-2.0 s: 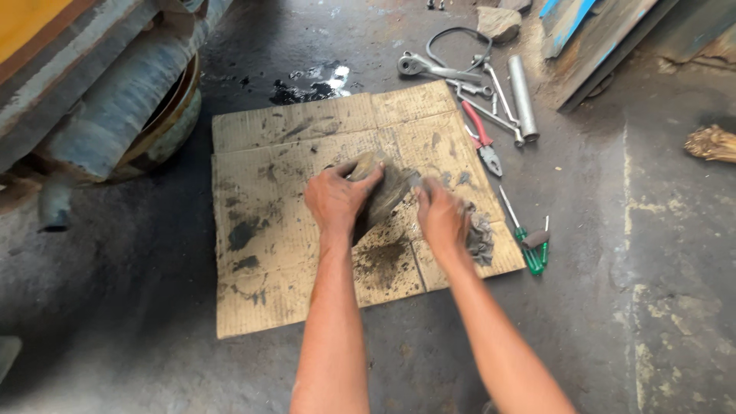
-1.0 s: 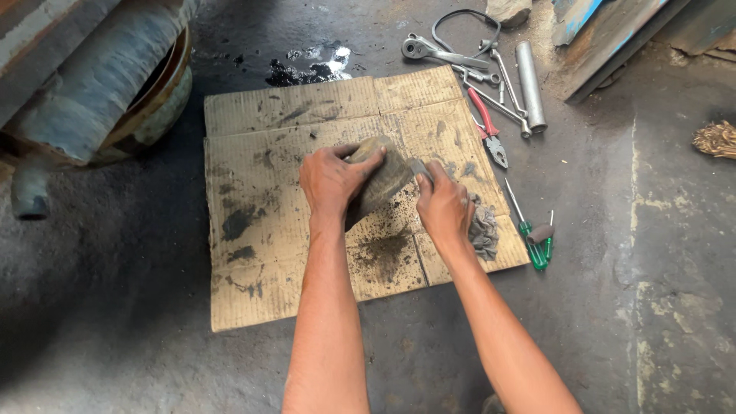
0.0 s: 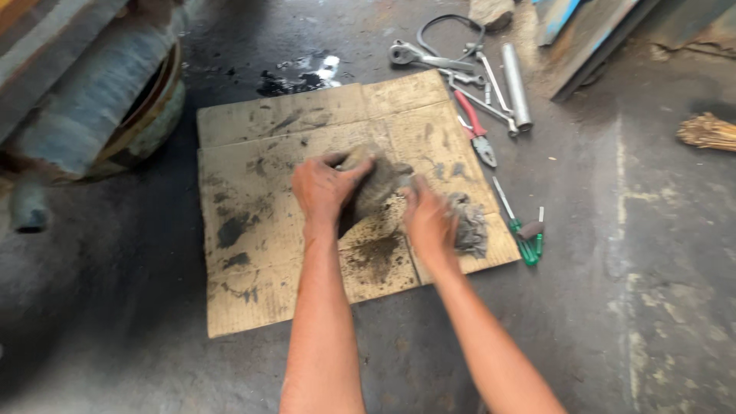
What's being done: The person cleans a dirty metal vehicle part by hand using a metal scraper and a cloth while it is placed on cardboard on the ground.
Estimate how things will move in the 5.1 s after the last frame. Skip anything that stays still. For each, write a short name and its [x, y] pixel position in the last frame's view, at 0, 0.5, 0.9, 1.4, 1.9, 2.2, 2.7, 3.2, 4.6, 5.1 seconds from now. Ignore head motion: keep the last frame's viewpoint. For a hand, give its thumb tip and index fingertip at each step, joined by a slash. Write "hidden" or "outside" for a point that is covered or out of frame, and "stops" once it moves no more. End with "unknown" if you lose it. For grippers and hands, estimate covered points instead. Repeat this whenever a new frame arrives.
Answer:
flat metal scraper blade: [408, 187] [403, 185] hidden hidden hidden hidden hidden hidden hidden [404, 230]
left hand: [373, 162]/[344, 153] [368, 156]/[340, 149] [365, 150]/[335, 148] [360, 148]/[332, 148] [359, 145]/[332, 144] [363, 145]/[334, 146] [360, 147]/[333, 147] [359, 139]/[332, 142] [352, 145]/[333, 154] [355, 143]/[333, 151]
right hand: [409, 192]/[411, 187] [400, 186]/[400, 184] [389, 193]/[391, 184] [386, 192]/[388, 191] [389, 189]/[385, 185] [392, 185]/[391, 179] [391, 180]/[390, 179] [388, 183]/[387, 183] [380, 185]/[382, 181] [373, 199]/[376, 193]

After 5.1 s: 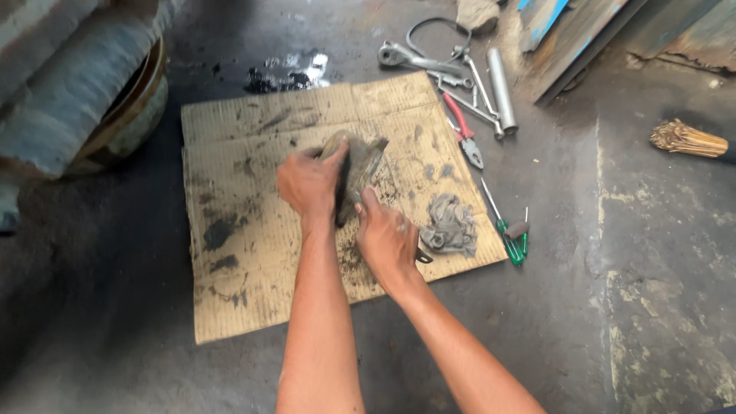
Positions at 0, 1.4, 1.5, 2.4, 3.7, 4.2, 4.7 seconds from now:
flat metal scraper blade: [394, 229] hidden hidden hidden [358, 190] [355, 185] [402, 178]
right hand: [364, 198]/[366, 192] [361, 190]/[368, 189] [359, 199]/[366, 195] [366, 185]/[374, 186] [356, 185]/[364, 186] [355, 190]/[360, 182] [395, 148]/[396, 144]

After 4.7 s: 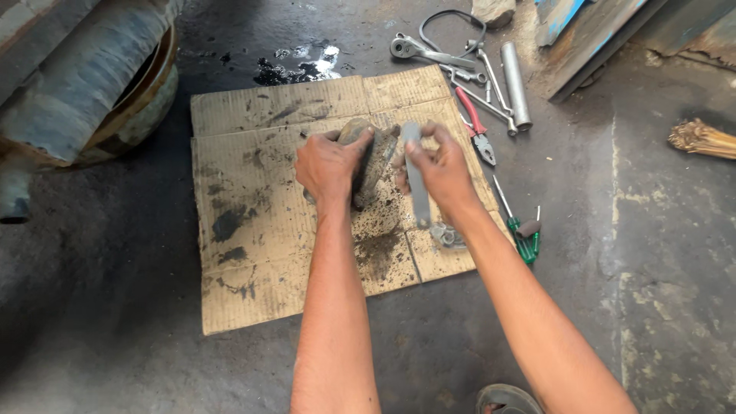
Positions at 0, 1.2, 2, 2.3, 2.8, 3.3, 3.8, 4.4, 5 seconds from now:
dirty metal vehicle part: [363, 161] [363, 162] [358, 164] [366, 162] [358, 160] [359, 168] [344, 171] [363, 190] [362, 193]
flat metal scraper blade: [416, 175] [402, 156] [392, 159] [404, 150] [390, 160] [383, 172] [392, 168] [445, 138] [407, 139]
left hand: [371, 134]/[344, 138] [368, 133]/[337, 125] [369, 137]/[345, 131] [369, 134]/[345, 129] [362, 133]/[340, 128] [370, 142]/[346, 134] [343, 143]/[316, 136] [367, 158]/[357, 154] [351, 161]/[349, 159]
right hand: [410, 144]/[411, 139] [449, 97]/[420, 125] [449, 99]/[417, 126] [464, 91]/[428, 120] [449, 102]/[417, 127] [435, 108]/[407, 132] [441, 116]/[410, 137] [488, 89]/[454, 102] [425, 114]/[400, 151]

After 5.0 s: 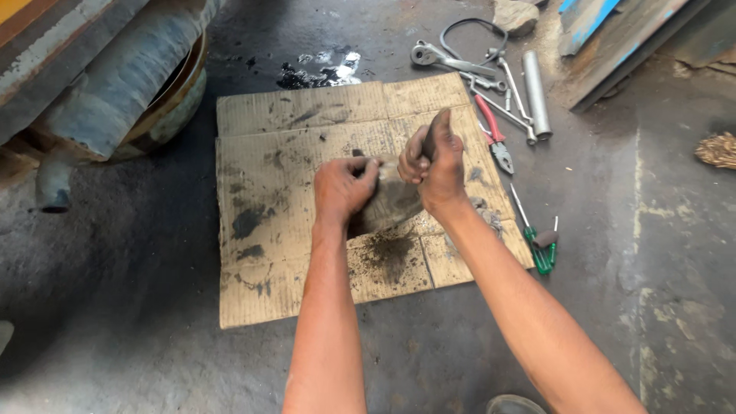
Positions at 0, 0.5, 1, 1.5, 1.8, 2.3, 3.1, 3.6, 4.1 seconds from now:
dirty metal vehicle part: [383, 195] [347, 172] [387, 171] [393, 177] [363, 209] [329, 191] [330, 182] stops
flat metal scraper blade: [429, 144] [433, 243] [458, 219] [430, 232] [403, 202] [427, 236] [382, 214] [382, 220] [381, 203]
left hand: [373, 164]/[372, 162] [310, 150]/[318, 178] [421, 197]/[351, 163] [407, 181]/[342, 143] [371, 153]/[356, 141] [311, 153]/[301, 183] [336, 145]/[312, 162] [331, 148]/[310, 161] [336, 147]/[310, 172]
right hand: [448, 119]/[422, 155] [428, 222]/[420, 209] [448, 197]/[438, 197] [412, 213]/[423, 193] [390, 208]/[389, 178] [411, 214]/[413, 196] [366, 208]/[372, 204] [363, 206]/[366, 209] [362, 193]/[364, 196]

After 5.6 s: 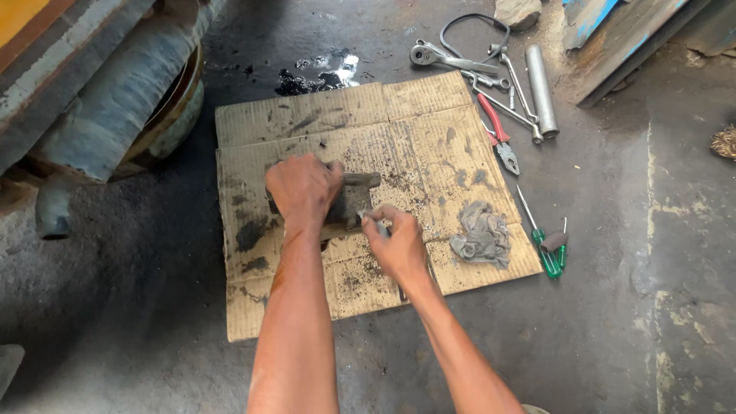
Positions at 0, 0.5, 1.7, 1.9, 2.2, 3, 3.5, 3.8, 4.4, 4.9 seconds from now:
dirty metal vehicle part: [333, 200] [338, 201] [338, 208] [337, 207] [337, 208] [337, 209] [340, 211] [340, 212] [338, 210] [324, 180]
flat metal scraper blade: [386, 236] [383, 235] [379, 233] [378, 217] [381, 213] [372, 241] [382, 242] [380, 243] [396, 224] [427, 258]
left hand: [335, 162]/[315, 185] [340, 163]/[317, 179] [346, 170]/[322, 179] [347, 173]/[326, 182] [341, 168]/[322, 185] [339, 170]/[320, 187] [344, 172]/[317, 190] [352, 174]/[327, 187] [338, 169]/[318, 184] [370, 171]/[356, 199]
right hand: [368, 222]/[368, 224] [365, 218]/[363, 221] [359, 213]/[364, 209] [359, 203]/[363, 202] [365, 206]/[365, 208] [362, 231]/[362, 230] [363, 215]/[367, 212] [362, 215]/[363, 210] [373, 195]/[376, 196] [428, 232]/[433, 222]

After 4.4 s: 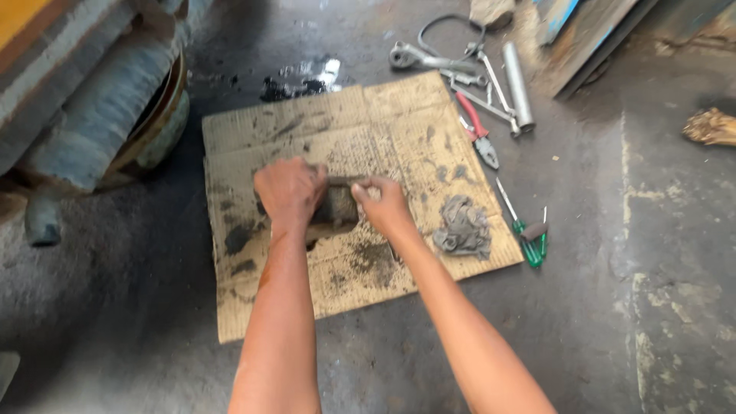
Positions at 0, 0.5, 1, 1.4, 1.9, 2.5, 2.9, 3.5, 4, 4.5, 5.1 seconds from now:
dirty metal vehicle part: [323, 205] [308, 175] [335, 209] [341, 198] [346, 194] [346, 198] [343, 197] [345, 173] [323, 154] [303, 184] [320, 194]
flat metal scraper blade: [383, 219] [415, 252] [403, 243] [389, 226] [388, 214] [421, 217] [397, 192] stops
silver ratchet wrench: [431, 61] [431, 61] [431, 61] [431, 61] [431, 61] [431, 61] [431, 61] [418, 46] [465, 155] hidden hidden
left hand: [321, 165]/[303, 180] [352, 166]/[340, 193] [322, 169]/[310, 191] [343, 157]/[327, 174] [349, 152]/[328, 170] [339, 159]/[327, 182] [333, 161]/[323, 192] [341, 140]/[333, 162] [328, 115]/[314, 129] [304, 144]/[296, 158] [324, 153]/[312, 166]
right hand: [356, 189]/[360, 191] [411, 223]/[416, 214] [394, 225]/[398, 199] [386, 231]/[384, 215] [377, 211]/[380, 200] [409, 212]/[420, 203] [441, 83]/[449, 71] [438, 57]/[447, 53] [489, 151]/[515, 125] [263, 305]/[276, 285] [346, 314]/[335, 306]

